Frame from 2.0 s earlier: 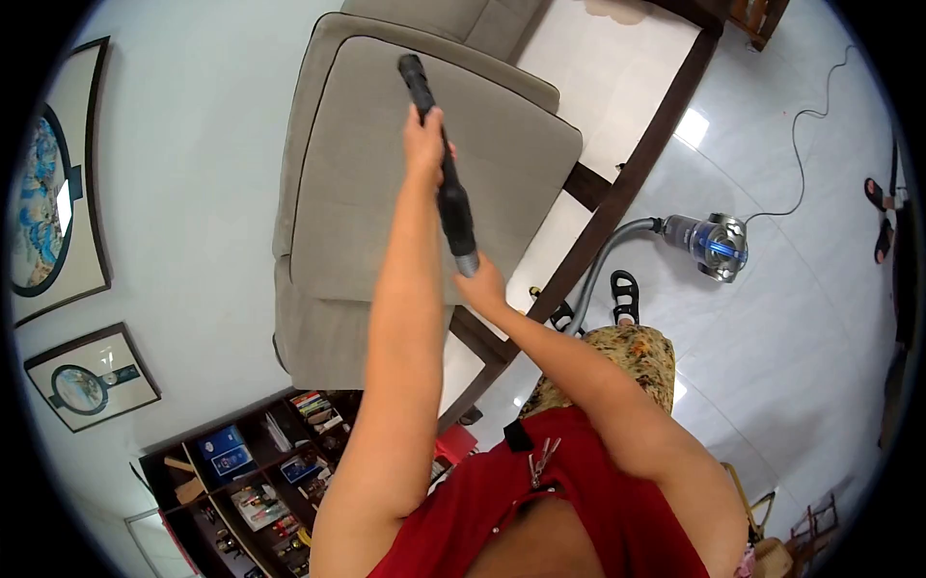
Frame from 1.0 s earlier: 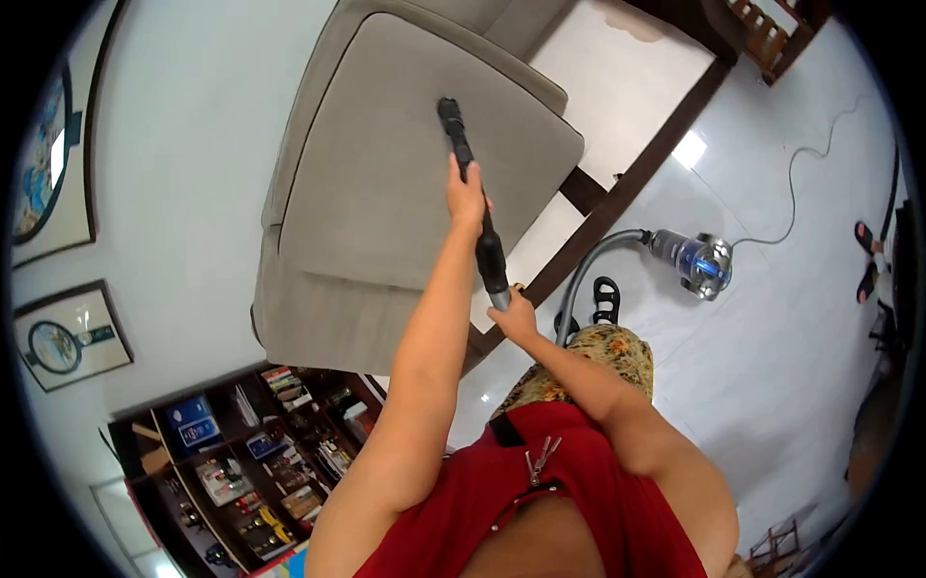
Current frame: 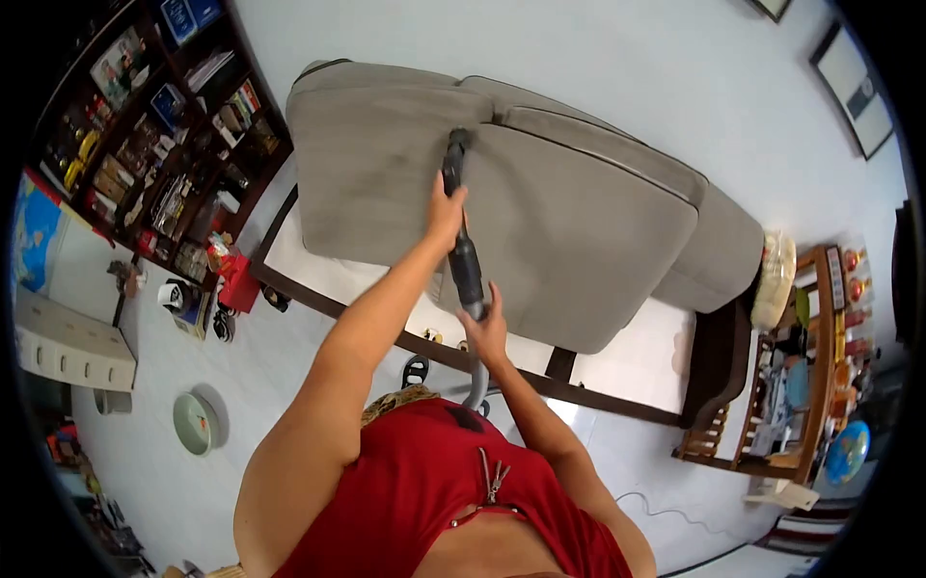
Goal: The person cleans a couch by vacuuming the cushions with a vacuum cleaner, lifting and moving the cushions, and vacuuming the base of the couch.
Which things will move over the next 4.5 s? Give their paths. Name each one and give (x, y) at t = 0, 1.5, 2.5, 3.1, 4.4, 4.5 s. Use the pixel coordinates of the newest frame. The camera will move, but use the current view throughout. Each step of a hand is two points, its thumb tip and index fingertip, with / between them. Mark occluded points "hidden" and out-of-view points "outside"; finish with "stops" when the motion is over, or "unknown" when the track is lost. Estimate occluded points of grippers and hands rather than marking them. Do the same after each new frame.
black vacuum cleaner wand with hose: (460, 231) (423, 158) (437, 198) (380, 147) (369, 171) (337, 164)
left hand: (466, 190)/(443, 172) (422, 133)/(406, 131) (432, 179)/(425, 179) (373, 126)/(356, 126) (361, 151)/(351, 150) (327, 145)/(318, 149)
right hand: (460, 313)/(492, 285) (433, 197)/(450, 193) (466, 233)/(484, 217) (390, 179)/(407, 175) (394, 208)/(412, 192) (363, 192)/(378, 176)

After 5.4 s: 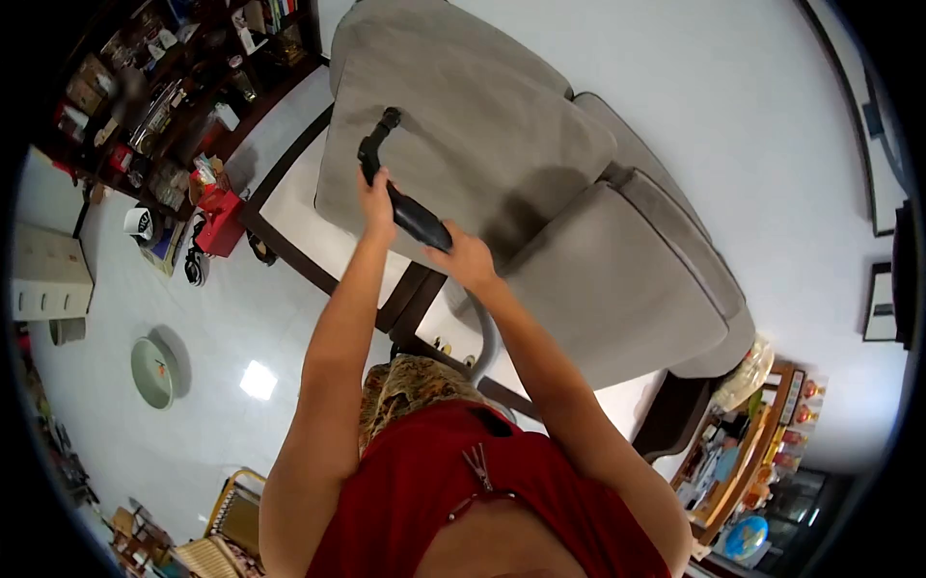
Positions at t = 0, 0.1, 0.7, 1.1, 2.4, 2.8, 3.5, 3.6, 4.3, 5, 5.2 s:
black vacuum cleaner wand with hose: (391, 195) (397, 193) (595, 280) (649, 419) (638, 491) (647, 482) (669, 481) (671, 481) (691, 479) (642, 515) (654, 532)
gray couch seat cushion: (600, 292) (600, 292) (600, 292) (600, 292) (596, 334) (602, 344) (583, 329) (581, 328) (611, 346) (609, 364) (603, 369)
left hand: (387, 170)/(377, 160) (396, 171)/(386, 163) (609, 314)/(596, 265) (641, 378)/(651, 349) (601, 298)/(629, 259) (595, 313)/(625, 281) unknown
right hand: (425, 251)/(443, 230) (425, 251)/(443, 231) (526, 356)/(550, 352) (594, 438)/(628, 445) (571, 498)/(597, 509) (582, 506)/(615, 507) unknown

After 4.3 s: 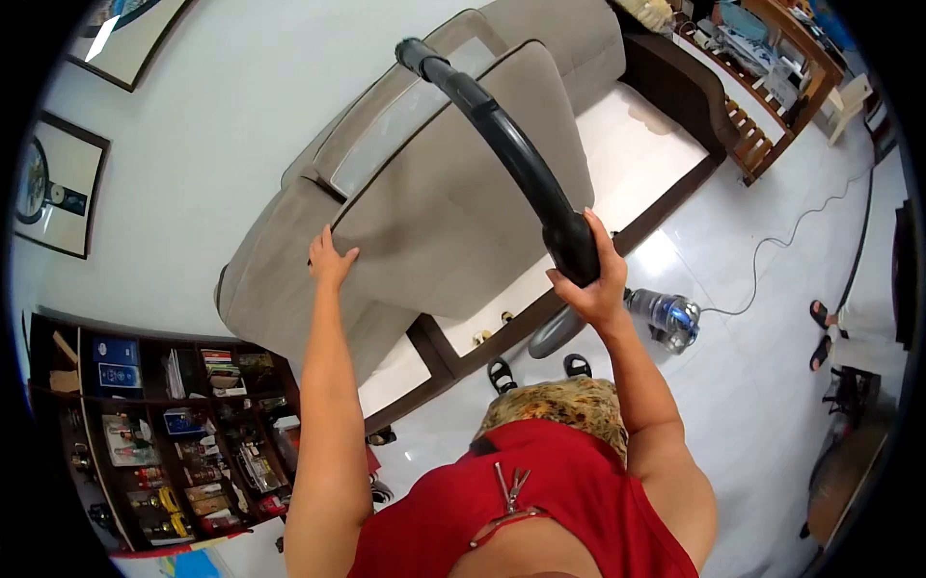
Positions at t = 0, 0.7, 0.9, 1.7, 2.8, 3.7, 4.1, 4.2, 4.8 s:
black vacuum cleaner wand with hose: (509, 144) (517, 261) (491, 271) (468, 250) (521, 194) (429, 212) (521, 78) (588, 38) (513, 250)
gray couch seat cushion: (463, 195) (475, 202) (475, 211) (474, 230) (478, 218) (476, 232) stops
left hand: (356, 252)/(326, 224) (361, 267)/(331, 240) (365, 273)/(334, 247) (368, 289)/(340, 261) (365, 289)/(339, 261) (373, 304)/(346, 276) (377, 310)/(350, 282) (378, 311)/(350, 283) (369, 304)/(344, 273)
right hand: (552, 273)/(580, 213) (614, 318)/(597, 257) (616, 325)/(585, 258) (625, 268)/(559, 198) (659, 222)/(602, 152) (569, 239)/(502, 164) (676, 107)/(613, 41) (736, 85)/(682, 24) (659, 259)/(593, 191)

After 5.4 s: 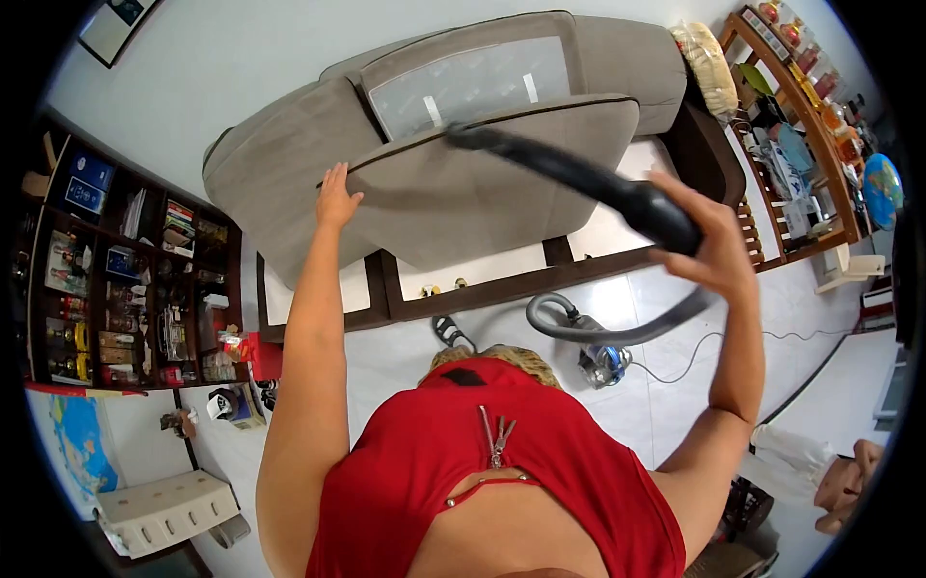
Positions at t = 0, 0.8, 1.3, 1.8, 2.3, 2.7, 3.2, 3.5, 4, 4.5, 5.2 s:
black vacuum cleaner wand with hose: (572, 172) (565, 83) (486, 85) (677, 77) (648, 110) (670, 70) (662, 108) (676, 17) (630, 54) (660, 52) (660, 101)
gray couch seat cushion: (485, 185) (470, 165) (476, 167) (485, 162) (490, 153) (486, 148) (483, 140) (485, 136) stops
left hand: (359, 195)/(344, 163) (354, 159)/(346, 131) (355, 166)/(343, 137) (387, 151)/(358, 127) (430, 119)/(407, 93) (424, 117)/(403, 91) (424, 106)/(404, 81) (425, 101)/(404, 76) (526, 160)/(506, 144) (670, 158)/(656, 144) (644, 164)/(629, 155)
right hand: (664, 253)/(652, 175) (648, 160)/(633, 92) (583, 109)/(544, 60) (749, 147)/(737, 96) (695, 177)/(699, 137) (707, 153)/(715, 117) (688, 167)/(698, 138) (688, 72)/(703, 58) (639, 99)/(650, 83) (672, 96)/(677, 84) (681, 126)/(678, 111)

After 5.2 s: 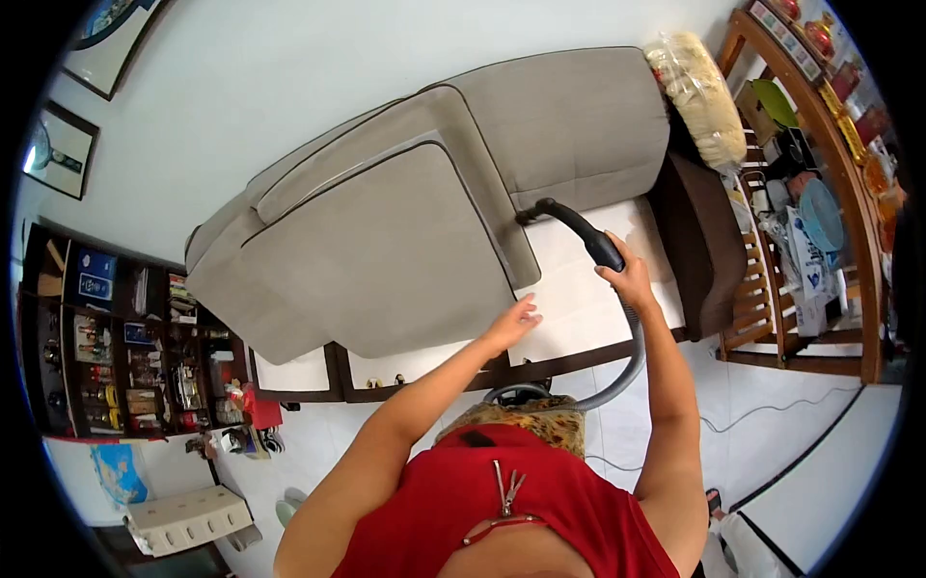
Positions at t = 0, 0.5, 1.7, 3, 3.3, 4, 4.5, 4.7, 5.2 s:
black vacuum cleaner wand with hose: (574, 223) (511, 135) (534, 194) (555, 151) (557, 159) (576, 168) (582, 235) (584, 176) (544, 191)
left hand: (541, 319)/(532, 295) (523, 273)/(507, 242) (536, 163)/(520, 171) (577, 158)/(524, 136) (577, 169)/(529, 148) (601, 186)/(551, 161) (599, 249)/(563, 227) (607, 202)/(567, 177) (570, 226)/(534, 200)
right hand: (599, 269)/(609, 232) (533, 210)/(557, 161) (567, 265)/(578, 214) (566, 244)/(588, 200) (571, 240)/(583, 201) (592, 247)/(601, 212) (595, 291)/(608, 258) (589, 242)/(608, 208) (560, 246)/(575, 217)

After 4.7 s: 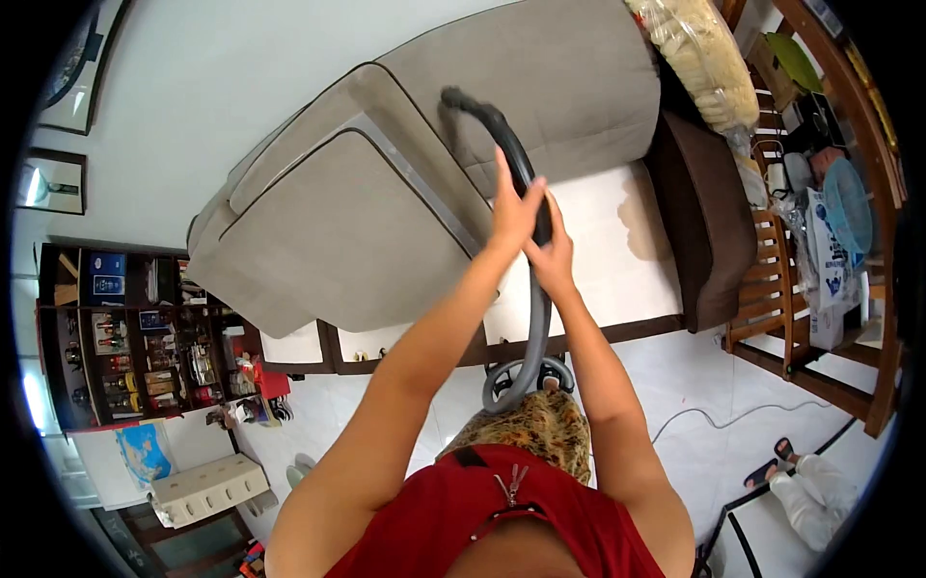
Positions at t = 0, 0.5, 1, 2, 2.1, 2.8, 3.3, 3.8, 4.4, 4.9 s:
black vacuum cleaner wand with hose: (512, 150) (473, 169) (412, 127) (490, 144) (527, 145) (544, 137) (365, 161) (402, 218) (452, 268) (374, 194)
gray couch seat cushion: (352, 237) (352, 237) (352, 237) (352, 237) (352, 237) (352, 237) (352, 237) (352, 237) (352, 239) (339, 290)
left hand: (543, 182)/(494, 152) (506, 209)/(463, 181) (442, 140)/(402, 131) (523, 163)/(479, 150) (547, 178)/(506, 159) (439, 314)/(440, 304) (369, 351)/(374, 346) (308, 267)/(302, 263) (312, 188)/(296, 163) (289, 296)/(265, 275)
right hand: (517, 233)/(546, 189) (496, 233)/(511, 198) (446, 183)/(446, 131) (538, 203)/(530, 151) (576, 209)/(573, 157) (585, 203)/(587, 152) (451, 246)/(441, 183) (472, 322)/(469, 260) (468, 364)/(497, 315) (411, 279)/(422, 226)

